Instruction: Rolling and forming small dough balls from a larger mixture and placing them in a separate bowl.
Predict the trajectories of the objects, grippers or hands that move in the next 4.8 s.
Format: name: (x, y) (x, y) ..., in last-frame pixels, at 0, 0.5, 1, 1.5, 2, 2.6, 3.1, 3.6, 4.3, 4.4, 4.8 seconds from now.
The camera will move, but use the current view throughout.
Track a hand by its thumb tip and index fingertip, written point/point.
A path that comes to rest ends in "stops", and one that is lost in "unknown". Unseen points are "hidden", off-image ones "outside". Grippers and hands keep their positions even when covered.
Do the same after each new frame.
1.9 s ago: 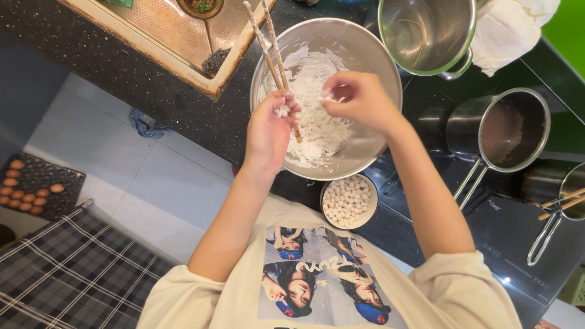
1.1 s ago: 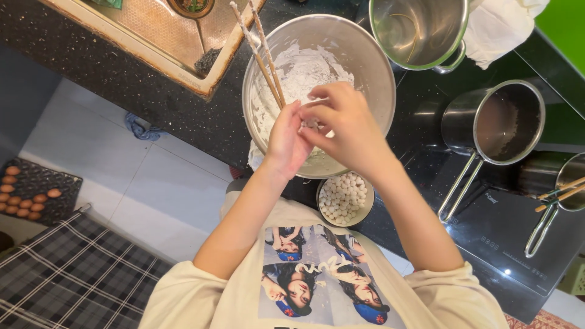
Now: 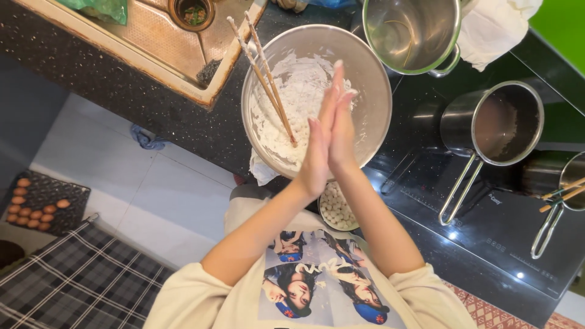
handful of small white dough balls: hidden hidden hidden (334, 114) (327, 128) (314, 128) (308, 126) (287, 132) hidden hidden hidden
left hand: (312, 121)/(334, 85) (298, 107)/(315, 78) (298, 115)/(315, 75) (305, 138)/(328, 86) (302, 133)/(323, 86) (281, 109)/(320, 90) (282, 108)/(318, 90) (269, 116)/(295, 97) (288, 133)/(303, 132) (289, 135)/(305, 130) (279, 144)/(294, 139)
right hand: (344, 95)/(334, 72) (352, 118)/(331, 77) (358, 115)/(329, 79) (375, 107)/(344, 66) (370, 123)/(342, 74) (379, 129)/(359, 79) (314, 152)/(322, 135) (336, 119)/(337, 115) (315, 102)/(312, 95) (318, 96)/(316, 89) (293, 86)/(286, 71)

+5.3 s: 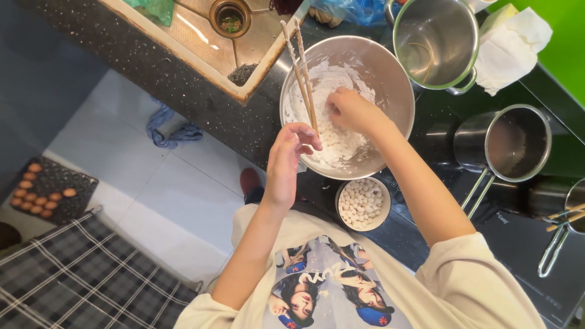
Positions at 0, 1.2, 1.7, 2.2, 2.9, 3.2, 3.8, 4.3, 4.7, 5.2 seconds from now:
handful of small white dough balls: hidden hidden (353, 107) (352, 110) (351, 114) (346, 128) (355, 124) (351, 120) (314, 126) (286, 116)
left hand: (293, 139)/(309, 135) (306, 131)/(319, 125) (303, 126)/(317, 123) (293, 123)/(303, 124) (298, 124)/(307, 123) (347, 138)/(337, 119) (310, 113)/(324, 110) (324, 118)/(322, 100) (303, 111)/(318, 111) (277, 92)/(290, 96)
right hand: (333, 117)/(331, 108) (326, 135)/(334, 127) (361, 90)/(350, 101) (316, 134)/(327, 130) (348, 105)/(353, 117) (345, 119)/(344, 132) (359, 111)/(348, 118) (357, 107)/(343, 112) (343, 112)/(320, 108) (315, 135)/(307, 126)

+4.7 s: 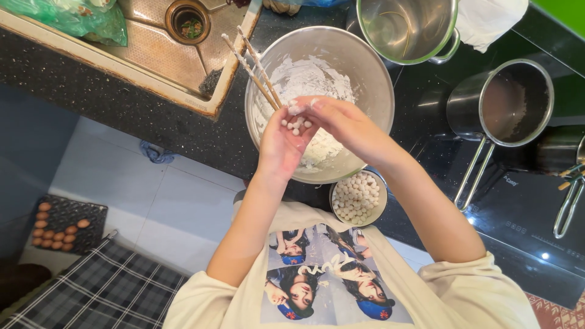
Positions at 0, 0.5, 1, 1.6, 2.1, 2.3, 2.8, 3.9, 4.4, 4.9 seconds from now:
handful of small white dough balls: (296, 122) (262, 117) (260, 120) (288, 119) (294, 121) (279, 118) (284, 121) stops
left hand: (283, 108)/(298, 106) (249, 95)/(263, 97) (249, 100)/(259, 101) (282, 107)/(289, 101) (285, 105)/(299, 108) (267, 102)/(283, 101) (274, 106)/(287, 104) (280, 107)/(292, 111) (277, 108)/(289, 108) (277, 108)/(288, 106)
right hand: (317, 104)/(296, 104) (300, 130)/(291, 123) (292, 135)/(292, 130) (316, 103)/(318, 98) (311, 111)/(304, 101) (311, 122)/(305, 115) (314, 139)/(309, 133) (335, 118)/(330, 106) (334, 117)/(338, 113) (328, 120)/(326, 114)

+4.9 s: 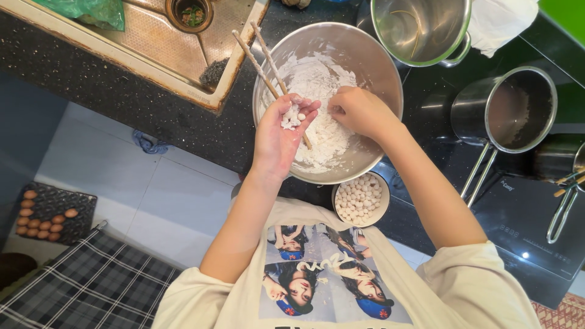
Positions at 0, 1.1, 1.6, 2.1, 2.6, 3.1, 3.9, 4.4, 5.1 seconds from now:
handful of small white dough balls: (292, 117) (291, 117) (291, 116) (307, 117) (297, 117) (297, 118) (297, 118) (310, 113) (296, 114)
pair of floury wooden chopsticks: (273, 83) (273, 83) (273, 83) (273, 83) (273, 83) (281, 80) (284, 73) (284, 73) (295, 69)
left hand: (286, 101)/(296, 99) (285, 102)/(294, 98) (285, 102)/(295, 98) (301, 102)/(323, 97) (289, 101)/(311, 96) (289, 101)/(310, 99) (290, 101)/(309, 99) (303, 96)/(322, 93) (291, 96)/(305, 98)
right hand: (335, 116)/(333, 111) (330, 105)/(334, 100) (325, 105)/(326, 97) (344, 100)/(345, 86) (340, 117)/(343, 112) (330, 124)/(332, 114) (336, 117)/(338, 110) (337, 108)/(335, 95) (328, 132)/(325, 118)

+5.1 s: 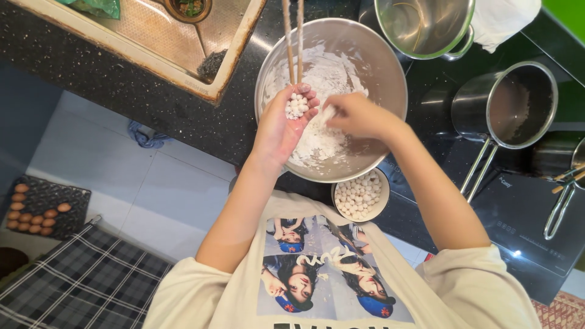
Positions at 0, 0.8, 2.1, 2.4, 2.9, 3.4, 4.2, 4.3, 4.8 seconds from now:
handful of small white dough balls: (296, 106) (293, 104) (289, 102) (284, 106) (281, 92) (280, 88) stops
pair of floury wooden chopsticks: (295, 57) (290, 43) stops
left hand: (291, 87)/(305, 89) (287, 85)/(300, 87) (285, 83)/(296, 83) (278, 88)/(289, 86) (277, 75)/(289, 77) (276, 72)/(288, 72) (294, 74)/(299, 78) (291, 74)/(305, 76) (282, 63)/(284, 75)
right hand: (328, 125)/(325, 111) (351, 93)/(342, 85) (342, 79)/(338, 81) (353, 53)/(359, 74) (302, 92)/(310, 95) (295, 114)/(299, 106) (296, 101)/(291, 89) (297, 108)/(288, 91) (291, 147)/(273, 132)

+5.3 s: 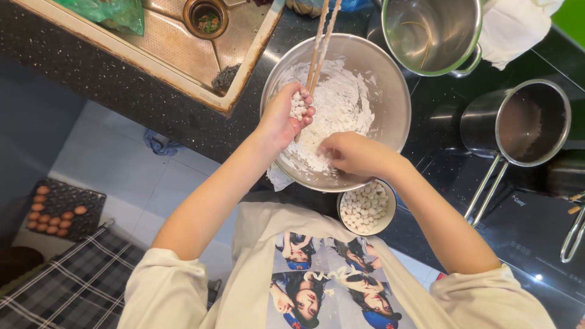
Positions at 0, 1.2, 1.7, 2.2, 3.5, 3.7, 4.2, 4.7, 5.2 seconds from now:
left hand: (299, 84)/(301, 95) (296, 87)/(299, 97) (297, 87)/(299, 97) (297, 86)/(301, 97) (307, 94)/(313, 101) (298, 85)/(302, 94) stops
right hand: (335, 164)/(322, 153) (343, 137)/(341, 132) (350, 120)/(329, 109) (314, 133)/(314, 124) (342, 97)/(346, 85) (343, 156)/(321, 114) (340, 109)/(341, 117) (348, 91)/(340, 112) (342, 114)/(335, 111)

